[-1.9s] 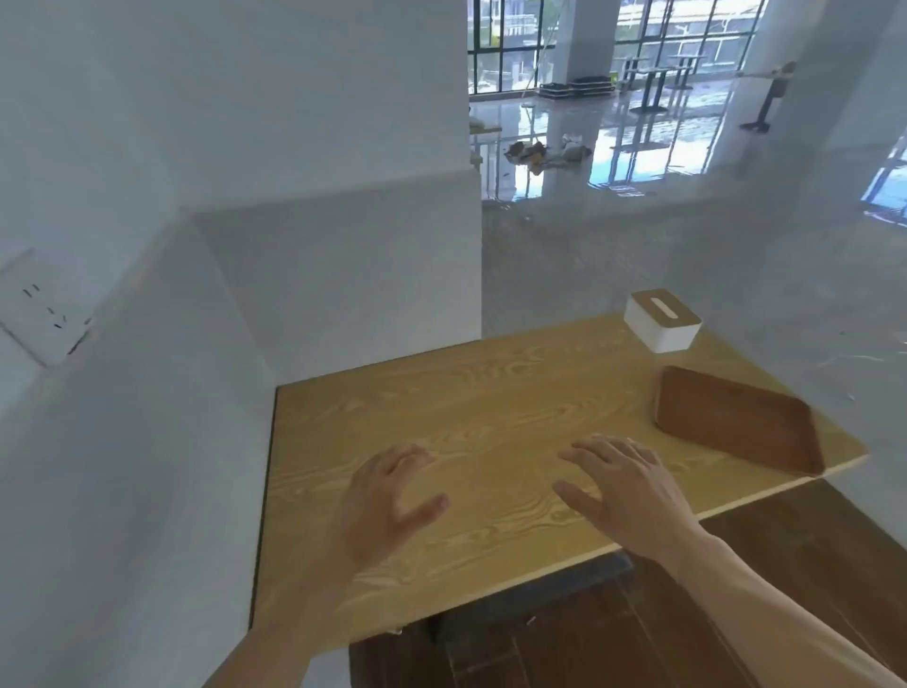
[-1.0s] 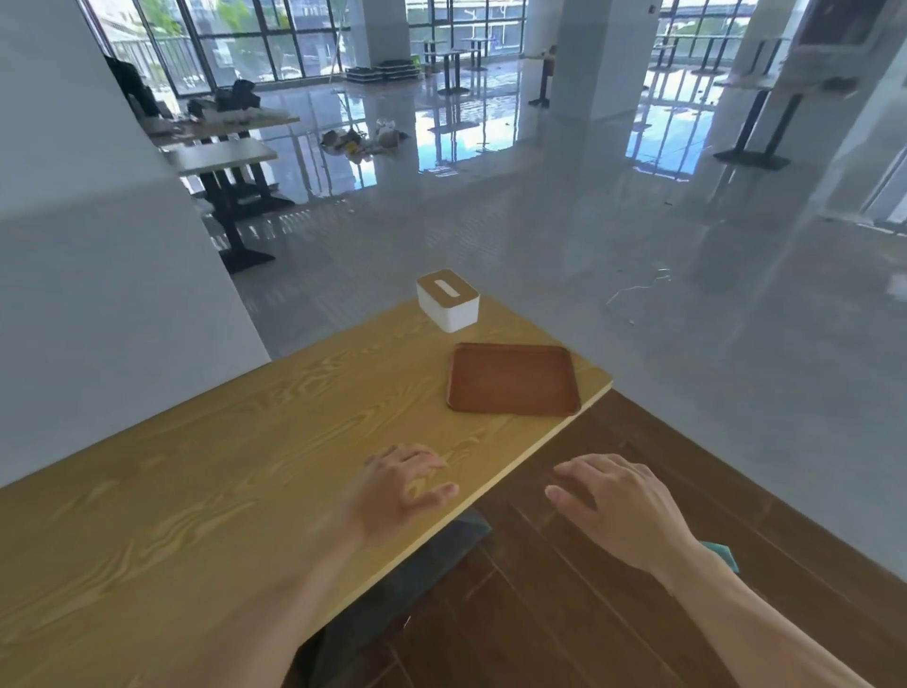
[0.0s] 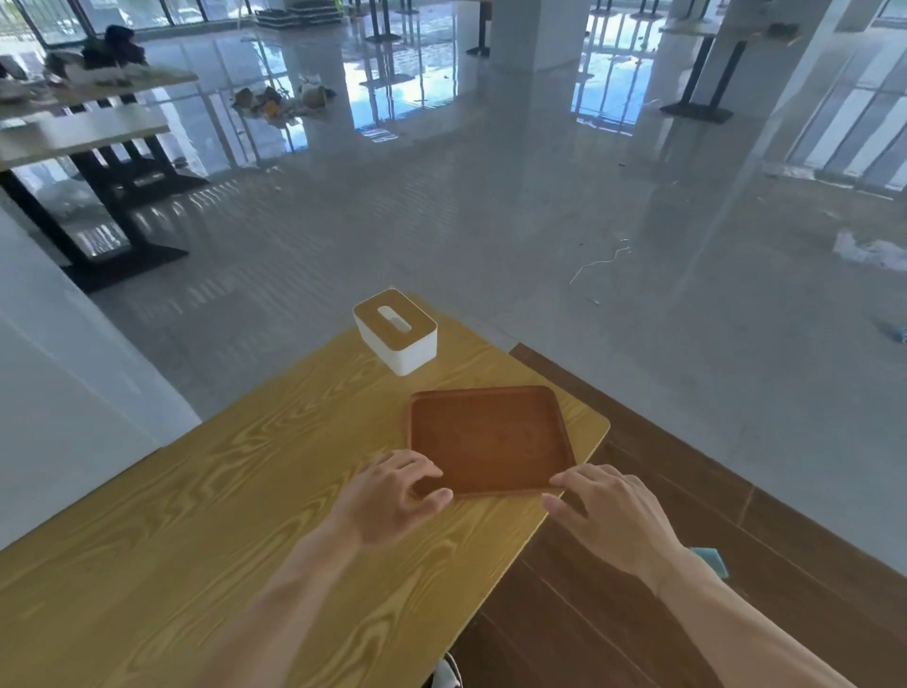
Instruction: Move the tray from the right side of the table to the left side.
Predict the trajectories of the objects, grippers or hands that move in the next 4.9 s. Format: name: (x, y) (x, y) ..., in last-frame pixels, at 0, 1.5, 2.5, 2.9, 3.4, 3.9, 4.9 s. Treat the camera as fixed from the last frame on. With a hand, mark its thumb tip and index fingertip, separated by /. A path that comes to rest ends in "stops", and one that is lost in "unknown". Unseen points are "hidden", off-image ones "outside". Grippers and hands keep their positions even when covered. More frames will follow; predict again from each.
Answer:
brown wooden tray: (489, 440) (492, 441) (383, 450) (227, 577) outside outside (108, 578)
left hand: (445, 485)/(439, 470) (416, 454)/(402, 415) (281, 534)/(246, 487) outside outside outside outside
right hand: (546, 490)/(549, 476) (552, 486)/(572, 500) (467, 468)/(497, 440) (346, 555)/(376, 497) outside/(229, 653) outside (194, 575)/(239, 555)

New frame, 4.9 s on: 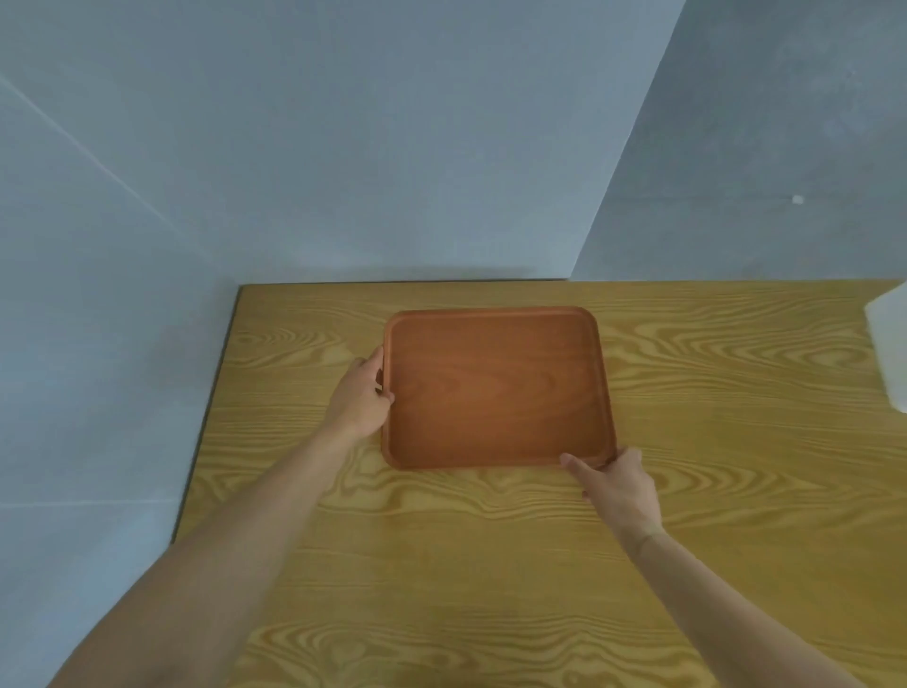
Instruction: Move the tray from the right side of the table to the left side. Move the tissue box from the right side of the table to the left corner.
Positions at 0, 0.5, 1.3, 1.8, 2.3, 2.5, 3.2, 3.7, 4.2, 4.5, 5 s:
brown wooden tray: (496, 387) (501, 365) (501, 364) (500, 344) (499, 343) (487, 327) stops
left hand: (389, 392)/(386, 342) (402, 367)/(392, 328) (419, 431)/(387, 385) (414, 409)/(386, 364) (417, 406)/(387, 360) (414, 414)/(383, 370) (455, 643)/(458, 573) outside/(717, 654) outside outside outside
right hand: (565, 454)/(603, 466) (563, 416)/(610, 437) (571, 428)/(612, 380) (566, 409)/(610, 362) (568, 407)/(610, 360) (577, 418)/(613, 378) outside/(609, 663) outside outside outside outside

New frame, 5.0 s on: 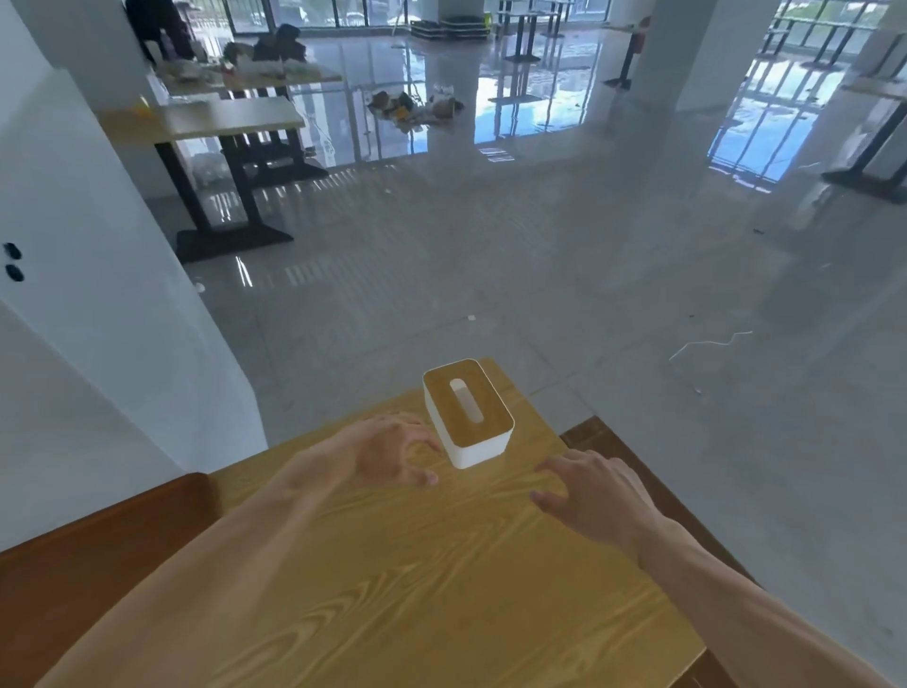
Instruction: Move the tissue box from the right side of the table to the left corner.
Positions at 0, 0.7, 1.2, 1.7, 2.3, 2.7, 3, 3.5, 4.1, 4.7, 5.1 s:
white tissue box with wooden lid: (468, 411) (468, 407) (466, 414) (455, 427) (339, 550) outside outside outside outside outside outside
left hand: (436, 475)/(441, 444) (427, 415)/(476, 365) (427, 417)/(491, 370) (434, 462)/(441, 376) (350, 637)/(278, 518) outside outside unknown
right hand: (529, 487)/(534, 466) (455, 434)/(506, 387) (443, 436)/(502, 392) (476, 470)/(469, 379) (400, 599)/(318, 493) outside outside outside outside outside outside

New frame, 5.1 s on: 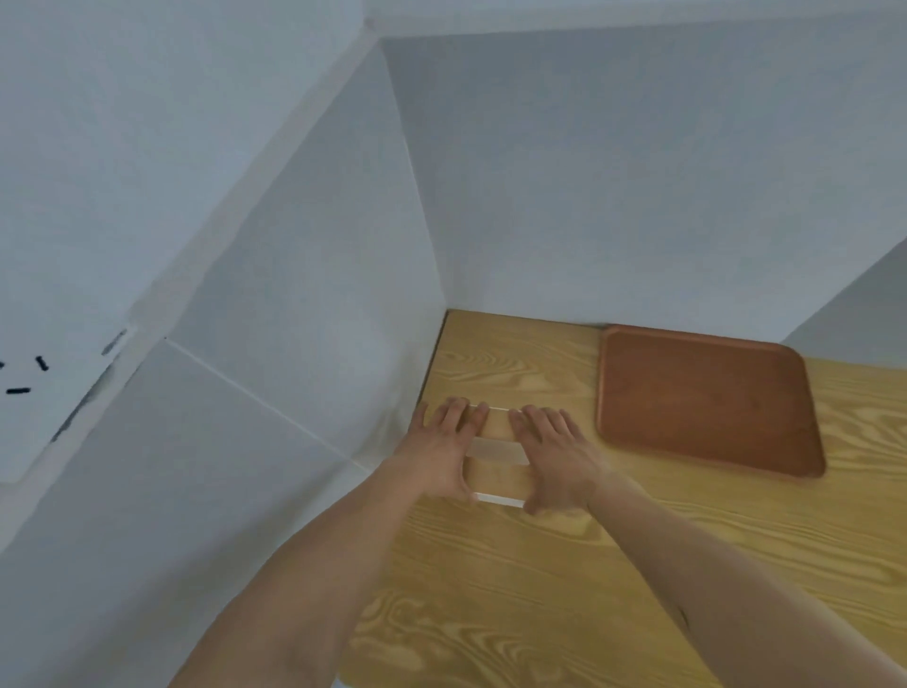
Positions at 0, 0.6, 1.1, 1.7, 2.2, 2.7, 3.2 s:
white tissue box with wooden lid: (497, 454) (481, 429) (479, 426) (478, 386) (478, 359) (477, 334) (481, 317)
left hand: (476, 498)/(482, 401) (461, 482)/(461, 404) (469, 521)/(454, 450) (482, 461)/(459, 401) (475, 422)/(461, 370) (470, 395)/(460, 346) (475, 376)/(466, 330)
right hand: (524, 505)/(513, 405) (497, 492)/(506, 404) (489, 514)/(515, 452) (491, 450)/(512, 399) (489, 411)/(508, 366) (490, 383)/(506, 343) (491, 366)/(508, 326)

